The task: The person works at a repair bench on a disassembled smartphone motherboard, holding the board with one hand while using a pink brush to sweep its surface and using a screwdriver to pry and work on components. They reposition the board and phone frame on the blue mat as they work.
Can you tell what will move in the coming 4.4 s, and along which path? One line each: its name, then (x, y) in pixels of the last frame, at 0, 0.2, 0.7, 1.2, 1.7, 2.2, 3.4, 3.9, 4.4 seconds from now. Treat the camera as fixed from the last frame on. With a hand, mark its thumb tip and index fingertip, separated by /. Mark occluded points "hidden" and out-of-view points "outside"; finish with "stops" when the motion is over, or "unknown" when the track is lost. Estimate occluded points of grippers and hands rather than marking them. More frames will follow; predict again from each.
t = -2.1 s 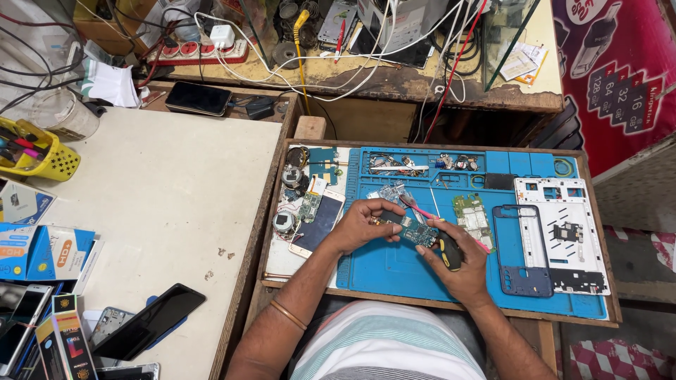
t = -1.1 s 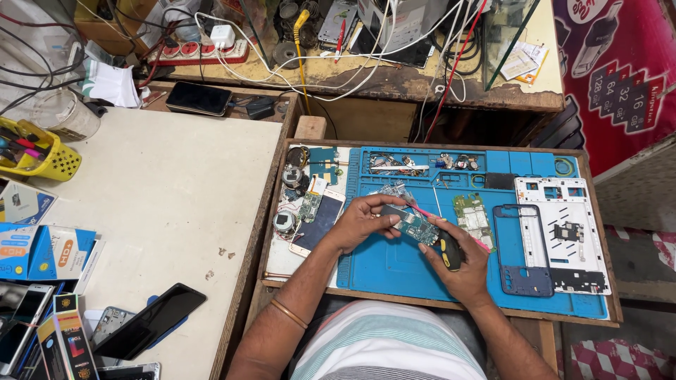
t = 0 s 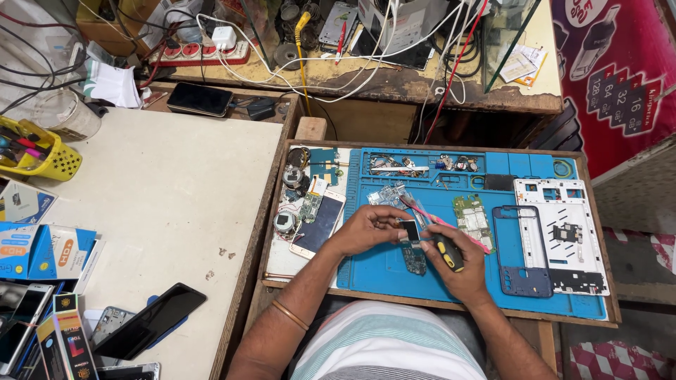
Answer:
teal phone motherboard with black shield: (412, 246) (413, 250) (415, 247) (415, 245) (416, 244) (416, 244) (408, 218) (406, 211) (400, 205)
left hand: (402, 235)/(410, 219) (404, 240)/(412, 224) (405, 241)/(411, 234) (405, 238)/(410, 231) (403, 235)/(411, 228) (405, 237)/(411, 229) (397, 214)/(399, 208) (393, 207)/(393, 203) (385, 201)/(384, 197)

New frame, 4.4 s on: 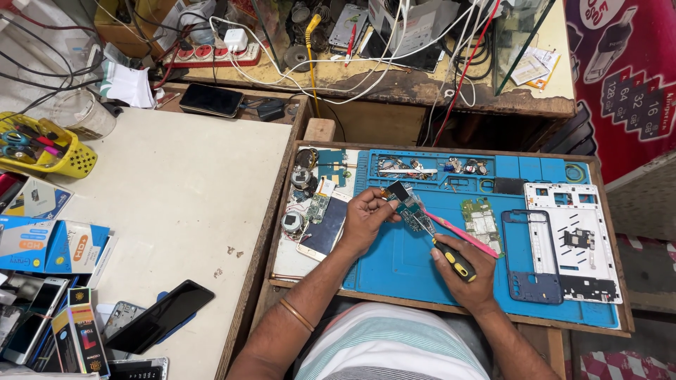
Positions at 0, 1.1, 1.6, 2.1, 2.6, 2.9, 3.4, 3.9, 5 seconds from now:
teal phone motherboard with black shield: (408, 207) (401, 199) (393, 195) (393, 194) (393, 195) (396, 198) (402, 207) (400, 207) (396, 202)
left hand: (393, 203)/(392, 199) (385, 196)/(384, 194) (378, 191)/(376, 190) (377, 190)/(374, 189) (378, 191)/(376, 190) (381, 194)/(380, 192) (389, 201)/(387, 197) stops
right hand: (435, 254)/(438, 236) (444, 249)/(446, 233) (440, 248)/(444, 232) (443, 246)/(450, 227) (433, 254)/(437, 236) (435, 254)/(440, 236) (433, 255)/(436, 238) (432, 255)/(435, 237) (427, 258)/(427, 242)

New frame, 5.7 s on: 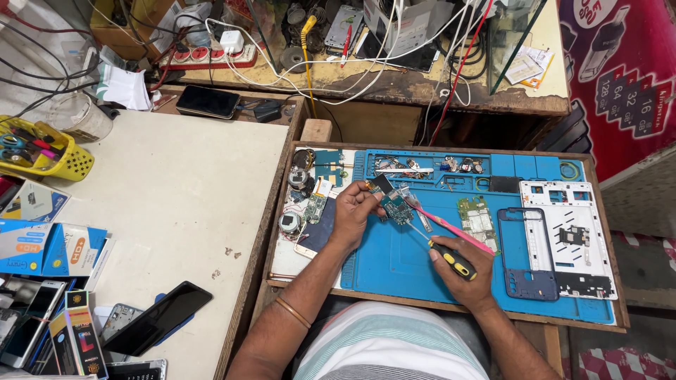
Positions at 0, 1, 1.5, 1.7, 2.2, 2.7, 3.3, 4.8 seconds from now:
teal phone motherboard with black shield: (391, 199) (413, 216) (420, 222) stops
black and yellow screwdriver: (447, 256) (454, 247) (459, 243) (462, 241) (464, 240) (455, 239) stops
left hand: (379, 193)/(378, 191) (397, 213)/(400, 207) (403, 221)/(407, 209) (405, 229)/(412, 203) (406, 233)/(413, 215) (401, 218)/(406, 204) (404, 220)/(410, 206) (401, 217)/(410, 209)
right hand: (433, 255)/(434, 239) (437, 246)/(440, 230) (442, 241)/(445, 227) (446, 238)/(449, 225) (449, 238)/(451, 225) (432, 247)/(441, 222) stops

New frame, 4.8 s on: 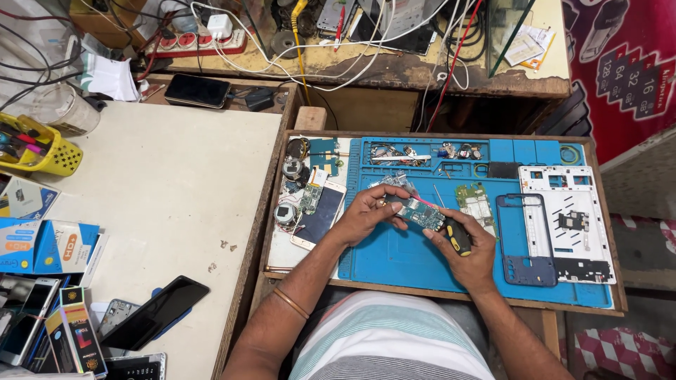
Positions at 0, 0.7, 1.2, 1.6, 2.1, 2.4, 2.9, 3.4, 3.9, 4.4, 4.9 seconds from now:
teal phone motherboard with black shield: (415, 211) (418, 211) (424, 208) (423, 206) (424, 207) (424, 206) (427, 232) (436, 241) stops
left hand: (398, 206)/(408, 198) (401, 208)/(409, 190) (390, 192)/(403, 186) (397, 202)/(403, 187) (401, 205)/(406, 187) (401, 205)/(406, 186) (405, 220)/(413, 199) (419, 234)/(431, 206) (422, 231)/(427, 219) (423, 228)/(426, 231) (420, 224)/(423, 230)
right hand: (428, 235)/(440, 210) (435, 234)/(444, 210) (438, 232)/(448, 207) (438, 230)/(449, 206) (439, 229)/(450, 205) (438, 230)/(450, 205) (437, 233)/(441, 210) (429, 242)/(432, 223) (438, 233)/(443, 215) (435, 235)/(442, 218) (442, 229)/(445, 215)

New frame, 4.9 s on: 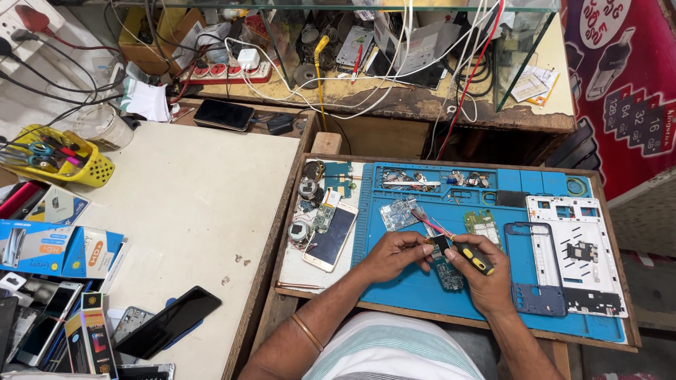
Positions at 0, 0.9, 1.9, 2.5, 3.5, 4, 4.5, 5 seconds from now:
teal phone motherboard with black shield: (446, 263) (445, 262) (445, 262) (442, 256) (426, 226) stops
black and yellow screwdriver: (468, 253) (471, 253) (471, 254) (467, 253) (483, 262) (450, 270) (453, 272) (459, 264)
left hand: (428, 249)/(432, 255) (429, 251)/(434, 245) (427, 251)/(434, 247) (424, 246)/(429, 243) (407, 224)/(406, 221) stops
right hand: (450, 255)/(454, 241) (451, 255)/(454, 242) (450, 256)/(455, 243) (449, 257)/(453, 241) (467, 254)/(475, 240) (437, 267)/(442, 246) (438, 269)/(441, 250) (444, 261)/(449, 241)

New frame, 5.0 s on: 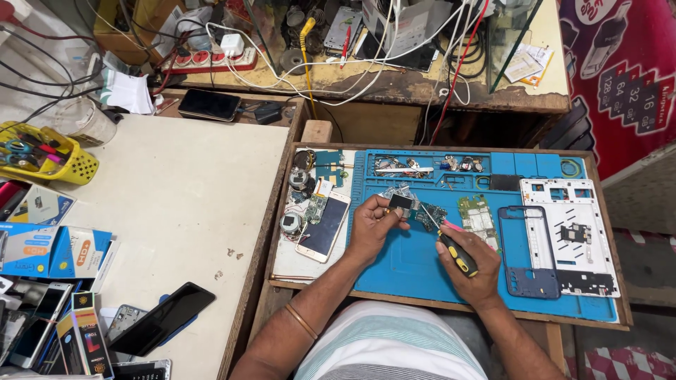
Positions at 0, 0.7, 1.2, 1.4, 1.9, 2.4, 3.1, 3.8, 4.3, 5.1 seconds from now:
teal phone motherboard with black shield: (419, 211) (414, 205) (408, 199) (418, 212) (434, 246) stops
black and yellow screwdriver: (453, 250) (468, 248) (487, 242) (488, 236) (460, 241) (461, 244) stops
left hand: (399, 211)/(397, 209) (395, 206)/(393, 205) (390, 202)/(388, 201) (400, 211)/(399, 208) (418, 240)/(419, 236) (419, 239)/(424, 234) (421, 238)/(426, 241) stops
right hand: (439, 247)/(444, 227) (452, 243)/(452, 227) (471, 234)/(472, 221) (474, 231)/(481, 214) (443, 243)/(447, 225) stops

